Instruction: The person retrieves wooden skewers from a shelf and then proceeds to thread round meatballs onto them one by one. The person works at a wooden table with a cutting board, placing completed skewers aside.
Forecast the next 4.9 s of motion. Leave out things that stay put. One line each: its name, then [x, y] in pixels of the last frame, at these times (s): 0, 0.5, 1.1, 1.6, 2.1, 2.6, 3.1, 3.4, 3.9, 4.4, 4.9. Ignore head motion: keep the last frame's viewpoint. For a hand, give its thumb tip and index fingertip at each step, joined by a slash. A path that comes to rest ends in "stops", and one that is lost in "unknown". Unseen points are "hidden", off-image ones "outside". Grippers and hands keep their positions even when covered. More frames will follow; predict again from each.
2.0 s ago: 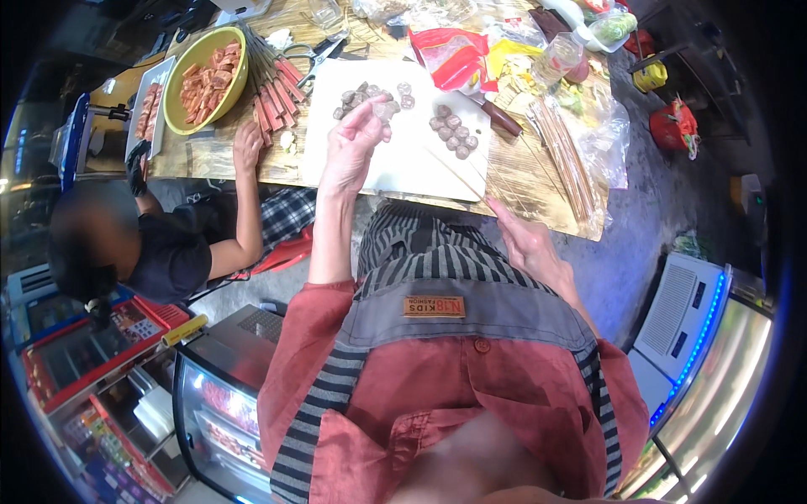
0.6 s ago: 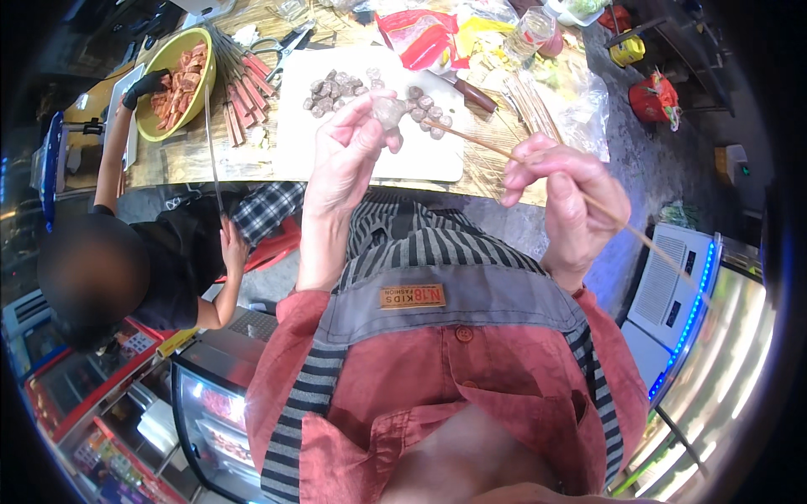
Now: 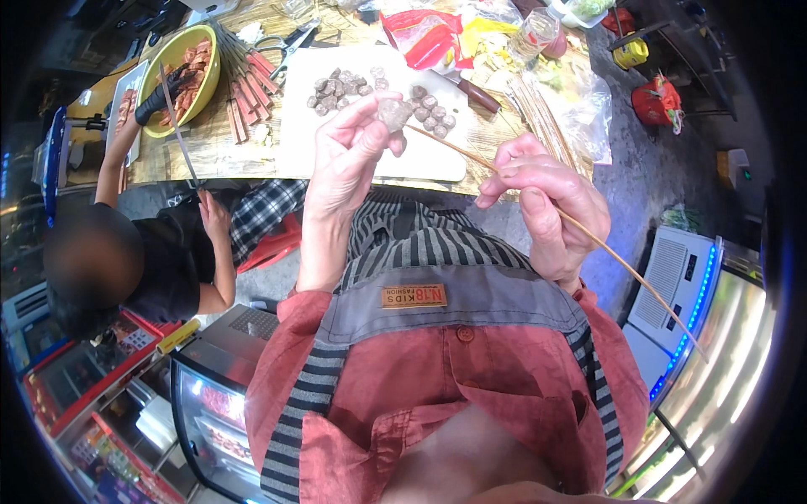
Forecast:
wooden skewer: [561, 212] [537, 217] [473, 199] [396, 129] [380, 156] [370, 110] [452, 102] [443, 129] [385, 144] stops
round gray meatball: [393, 113] [392, 113] [362, 88] [324, 71] [358, 105] [400, 151] [463, 113] [453, 143] [406, 162] stops
round gray meatball: hidden hidden hidden hidden hidden [305, 104] [305, 104] [316, 97] [315, 101] [334, 95] [330, 92]
left hand: [382, 125]/[398, 95] [382, 123]/[397, 97] [337, 69]/[378, 75] [296, 61]/[336, 63] [292, 74]/[332, 82] [361, 103]/[400, 125] [336, 121]/[333, 112] [323, 105]/[317, 95] [306, 105]/[316, 92] [322, 94]/[337, 84] [317, 89]/[328, 82]
right hand: [528, 189]/[512, 179] [495, 187]/[494, 177] [429, 164]/[418, 141] [436, 169]/[412, 160] [430, 209]/[406, 190] [430, 196]/[407, 171] [479, 157]/[465, 142] [470, 180]/[457, 168] [438, 195]/[423, 186] stops

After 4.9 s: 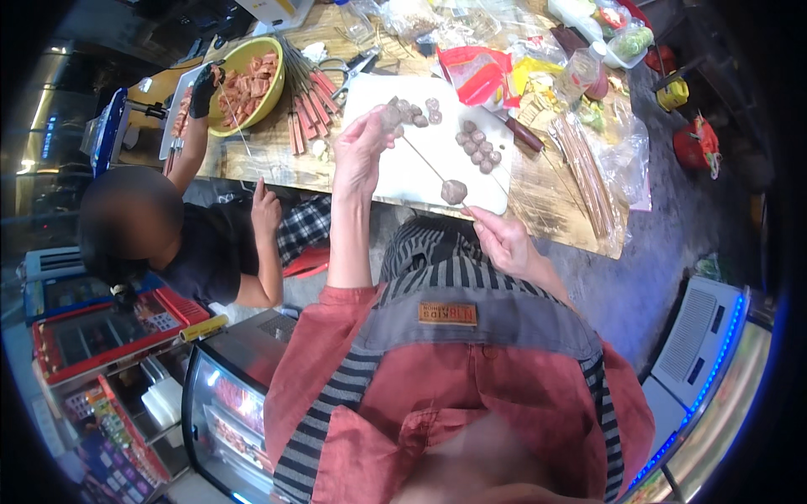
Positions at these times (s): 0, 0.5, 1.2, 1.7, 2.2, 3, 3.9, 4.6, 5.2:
wooden skewer: [436, 174] [431, 178] [429, 171] [431, 155] [437, 164] [411, 161] [418, 167] [428, 168] [427, 169]
round gray meatball: [454, 192] [447, 196] [445, 192] [445, 175] [449, 181] [423, 177] [435, 186] [443, 185] [443, 188]
round gray meatball: [390, 118] [389, 124] [390, 122] [422, 140] [407, 145] [385, 152] [366, 120] [370, 113] [377, 124]
left hand: [377, 114]/[386, 108] [378, 123]/[389, 119] [371, 111]/[406, 122] [393, 136]/[452, 140] [414, 144]/[451, 140] [371, 138]/[412, 129] [347, 110]/[376, 109] [354, 104]/[382, 104] [366, 114]/[397, 116]
right hand: [479, 228]/[467, 212] [472, 233]/[457, 215] [468, 227]/[454, 208] [472, 213]/[458, 192] [474, 217]/[456, 203] [454, 211]/[440, 195] [463, 222]/[452, 207] [470, 222]/[458, 206] [469, 223]/[457, 205]

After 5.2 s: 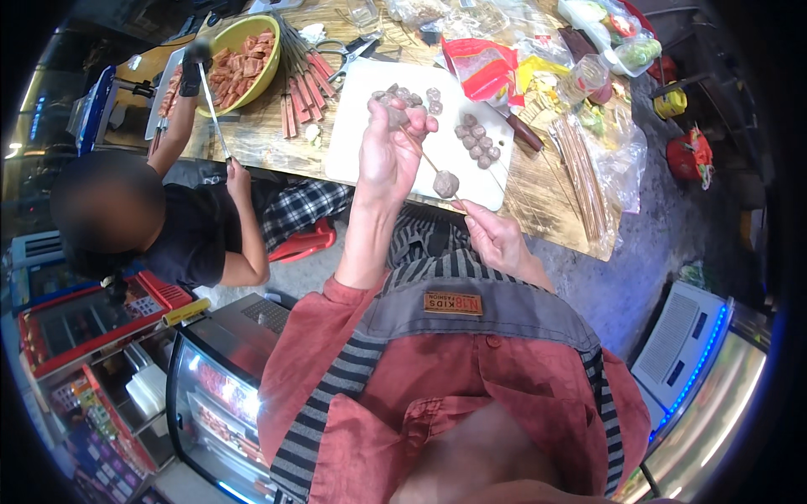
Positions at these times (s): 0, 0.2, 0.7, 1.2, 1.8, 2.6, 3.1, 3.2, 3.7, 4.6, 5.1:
wooden skewer: [430, 164] [435, 161] [473, 139] [452, 169] [439, 174] [438, 174] [427, 175] [427, 174] [429, 175] [482, 145] [488, 156]
round gray meatball: [445, 184] [447, 179] [486, 158] [465, 185] [454, 192] [458, 199] [448, 200] [449, 199] [449, 201] [492, 161] [495, 174]
round gray meatball: [395, 118] [423, 134] [473, 139] [452, 169] [441, 175] [444, 181] [433, 182] [434, 181] [435, 184] [483, 144] [487, 154]
round gray meatball: hidden [373, 122] [373, 122] [382, 119] [402, 121] [405, 128] [392, 135] [390, 135] [404, 139] [479, 130] [487, 141]
left hand: [371, 102]/[404, 107] [405, 115]/[435, 125] [376, 130]/[364, 120] [384, 133]/[383, 121] [390, 126]/[393, 108] [396, 136]/[400, 118] [372, 112]/[411, 115] [372, 109]/[400, 118] [388, 114]/[410, 128] [373, 120]/[394, 118] [389, 128]/[388, 117]
right hand: [469, 221]/[458, 203] [471, 214]/[456, 194] [501, 194]/[488, 186] [485, 217]/[474, 209] [478, 225]/[469, 214] [480, 232]/[471, 219] [473, 233]/[461, 223] [472, 232]/[459, 221] [469, 236]/[457, 222] [508, 202]/[496, 194] [509, 207]/[502, 202]

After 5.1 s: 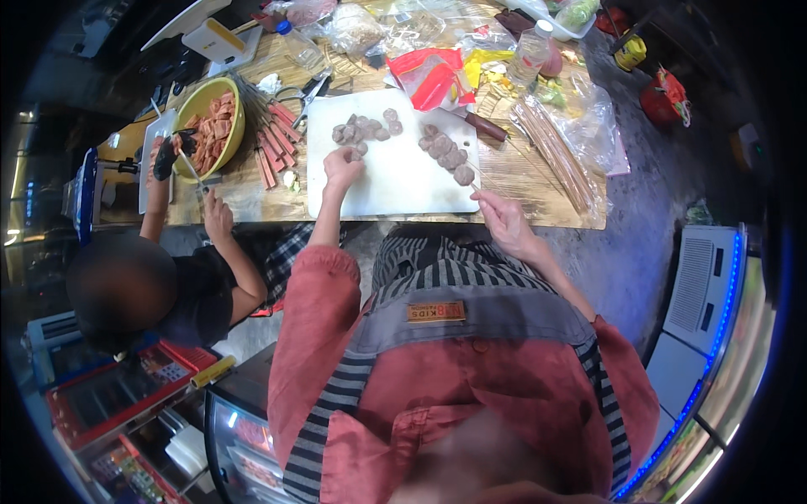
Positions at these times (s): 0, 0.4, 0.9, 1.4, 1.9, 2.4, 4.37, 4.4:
wooden skewer: [451, 160] [426, 194] [430, 193] [426, 195] [423, 200] [422, 195] [438, 180] [438, 180]
round gray meatball: [463, 175] [441, 206] [445, 208] [443, 210] [441, 216] [440, 212] [438, 180] [438, 180]
round gray meatball: [450, 159] [426, 193] [430, 193] [426, 195] [425, 203] [424, 197] [427, 173] [427, 173]
round gray meatball: [440, 146] [411, 181] [413, 179] [410, 181] [408, 188] [408, 180] [418, 164] [418, 164]
round gray meatball: [356, 154] [370, 148] [374, 149] [372, 152] [373, 159] [389, 164] [409, 159] [409, 159]
left hand: [360, 156]/[357, 147] [355, 149]/[377, 139] [360, 150]/[378, 138] [355, 151]/[374, 139] [358, 157]/[375, 149] [373, 161]/[389, 153] [371, 151]/[363, 142] [373, 152]/[365, 143]
right hand: [484, 204]/[477, 201] [470, 233]/[458, 231] [472, 235]/[459, 231] [469, 237]/[456, 231] [469, 242]/[456, 238] [465, 241]/[452, 228] [534, 176]/[541, 181] [533, 179]/[539, 186]

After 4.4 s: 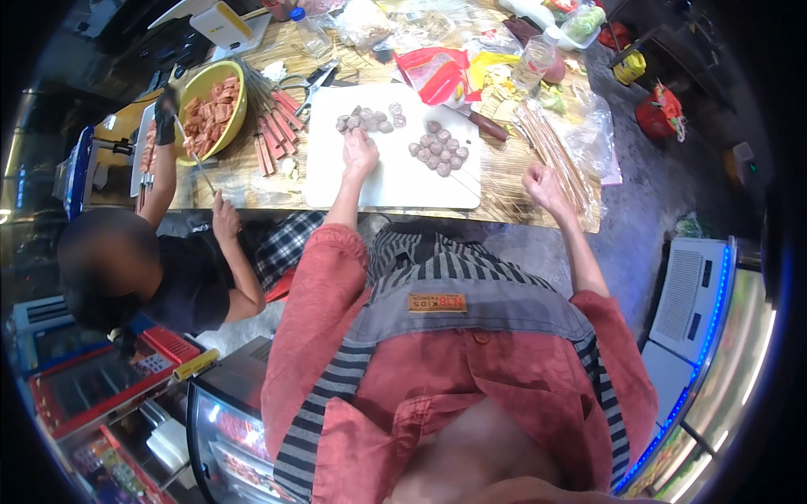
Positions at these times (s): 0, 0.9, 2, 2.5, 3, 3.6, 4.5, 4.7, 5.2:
wooden skewer: [532, 149] [539, 152] [548, 214] [535, 230] [527, 259] [519, 268] [411, 157] [390, 168] [369, 150]
round gray meatball: hidden [368, 136] [397, 139] [393, 152] [398, 164] [440, 208] [403, 148] [385, 165] [363, 147]
round gray meatball: hidden hidden hidden hidden hidden [343, 136] [346, 129] [347, 122] [314, 116]
left hand: [373, 145]/[366, 136] [352, 133]/[371, 130] [377, 135]/[397, 126] [375, 148]/[394, 137] [373, 163]/[401, 151] [425, 207]/[449, 197] [354, 134]/[352, 120] [349, 124]/[349, 117] [294, 117]/[315, 102]
right hand: [531, 180]/[537, 187] [531, 121]/[529, 147] [506, 176]/[487, 191] [499, 191]/[480, 201] [490, 216]/[477, 217] [483, 232]/[476, 230] [439, 195]/[430, 197] [420, 204]/[415, 204] [418, 196]/[406, 178]

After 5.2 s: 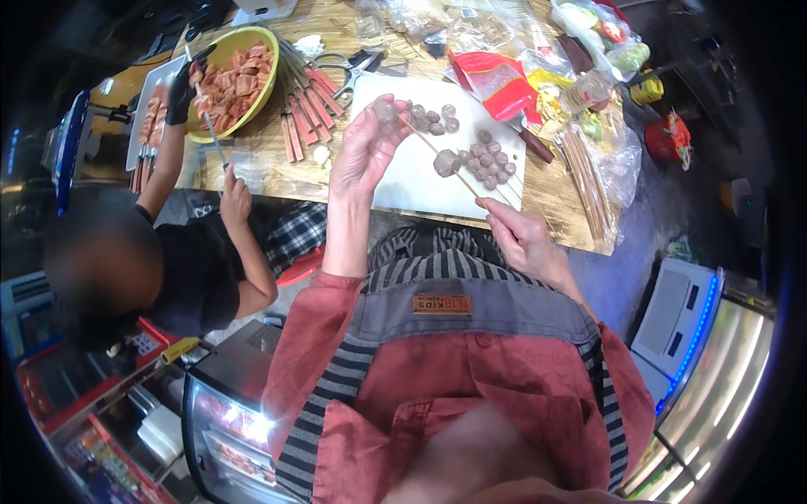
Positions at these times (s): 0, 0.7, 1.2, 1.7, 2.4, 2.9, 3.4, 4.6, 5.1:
wooden skewer: [448, 165] [453, 169] [455, 169] [460, 170] [483, 169] [468, 168] [463, 166] [459, 179] [460, 179]
round gray meatball: [446, 163] [452, 168] [453, 168] [460, 169] [476, 160] [463, 163] [475, 178] [471, 189] [473, 190]
round gray meatball: [383, 112] [388, 112] [393, 118] [408, 124] [450, 131] [454, 148] [465, 163] [458, 176] [461, 177]
round gray meatball: hidden hidden hidden hidden hidden [407, 123] [407, 123] [403, 136] [397, 138]
left hand: [367, 111]/[389, 98] [371, 108]/[395, 98] [380, 113]/[400, 104] [402, 125]/[422, 112] [437, 125]/[458, 112] [431, 127]/[460, 132] [451, 145]/[475, 147] [385, 135]/[398, 129] [383, 136]/[396, 130]
right hand: [494, 222]/[484, 203] [504, 220]/[492, 203] [506, 220]/[493, 202] [513, 221]/[500, 203] [523, 214]/[514, 195] [504, 214]/[497, 199] [500, 215]/[494, 199] [500, 223]/[495, 217] [505, 226]/[499, 214]

